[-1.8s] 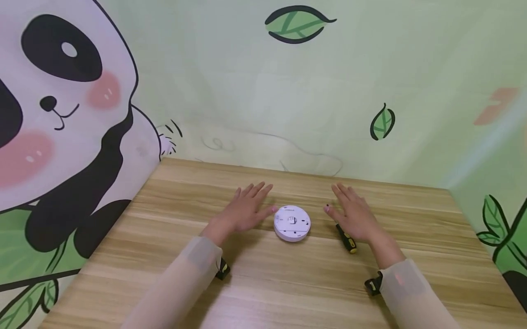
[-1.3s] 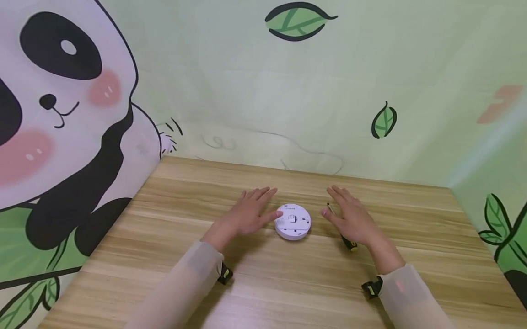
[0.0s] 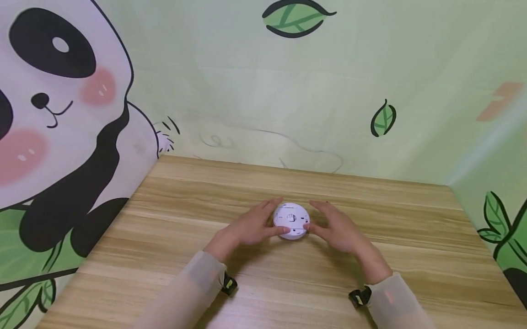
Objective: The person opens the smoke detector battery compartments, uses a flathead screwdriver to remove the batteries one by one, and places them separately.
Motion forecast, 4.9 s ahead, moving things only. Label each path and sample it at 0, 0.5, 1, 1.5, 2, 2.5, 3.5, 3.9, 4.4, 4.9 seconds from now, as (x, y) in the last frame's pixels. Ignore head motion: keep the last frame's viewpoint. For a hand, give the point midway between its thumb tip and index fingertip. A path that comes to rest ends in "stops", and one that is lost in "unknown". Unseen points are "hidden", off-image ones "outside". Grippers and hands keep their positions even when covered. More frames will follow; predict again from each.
left hand: (281, 209) (281, 213) (282, 215) (283, 216) (284, 217) (285, 218) (285, 220) stops
right hand: (302, 209) (296, 211) (293, 211) (292, 213) (291, 214) (292, 215) (289, 218) (288, 218) stops

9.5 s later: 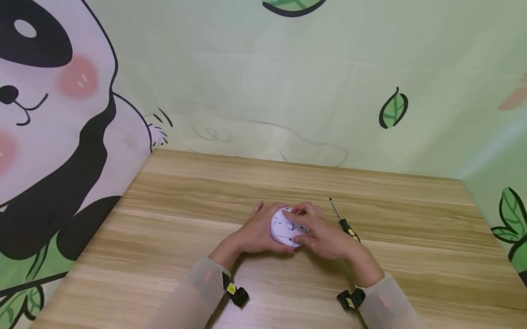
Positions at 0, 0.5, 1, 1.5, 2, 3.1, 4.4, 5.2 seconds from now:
white oval cover plate: (291, 226) (291, 226) (291, 226) (292, 226) (293, 226) (299, 221) (319, 207) (331, 201)
right hand: (283, 220) (283, 220) (283, 220) (283, 219) (283, 220) (288, 215) (307, 202) (319, 195)

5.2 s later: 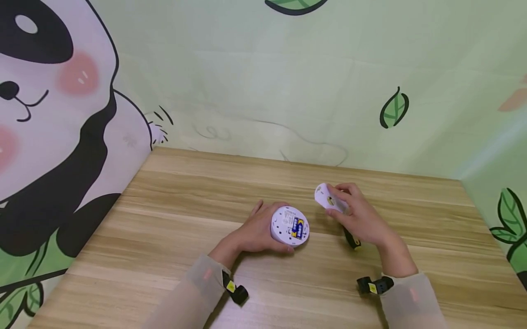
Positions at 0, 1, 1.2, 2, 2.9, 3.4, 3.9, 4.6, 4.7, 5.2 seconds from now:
white oval cover plate: (331, 200) (348, 201) (351, 202) (356, 209) (355, 213) (355, 213) (348, 208) stops
right hand: (319, 194) (334, 195) (338, 196) (342, 202) (344, 206) (344, 204) (346, 201) (340, 211) (340, 214) (337, 221)

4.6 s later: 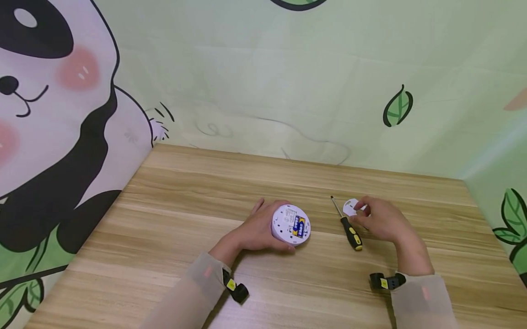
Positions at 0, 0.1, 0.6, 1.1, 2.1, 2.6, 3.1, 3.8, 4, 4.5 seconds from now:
round white smoke detector: (291, 225) (291, 225) (290, 224) (289, 222) (289, 219) (287, 216) (285, 213) (283, 209) stops
black and yellow screwdriver: (348, 225) (348, 225) (348, 225) (347, 224) (347, 218) (347, 213) (347, 205) (348, 202) (348, 203) (346, 208)
left hand: (287, 221) (287, 221) (287, 220) (286, 218) (285, 216) (284, 213) (282, 211) (280, 207) stops
right hand: (342, 211) (342, 213) (338, 220) (336, 223) (336, 217) (336, 212) (337, 207) (336, 203) (335, 204) (331, 209)

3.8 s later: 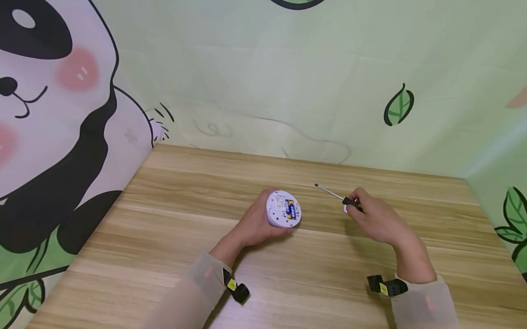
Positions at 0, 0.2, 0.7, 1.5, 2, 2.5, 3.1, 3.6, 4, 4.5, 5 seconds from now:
black and yellow screwdriver: (349, 202) (349, 203) (347, 208) (340, 214) (335, 217) (330, 218) (329, 219) (327, 219) (326, 220) (325, 223) (322, 228)
right hand: (337, 202) (336, 204) (332, 209) (326, 215) (321, 218) (315, 220) (313, 220) (312, 220) (312, 221) (313, 223) (312, 229)

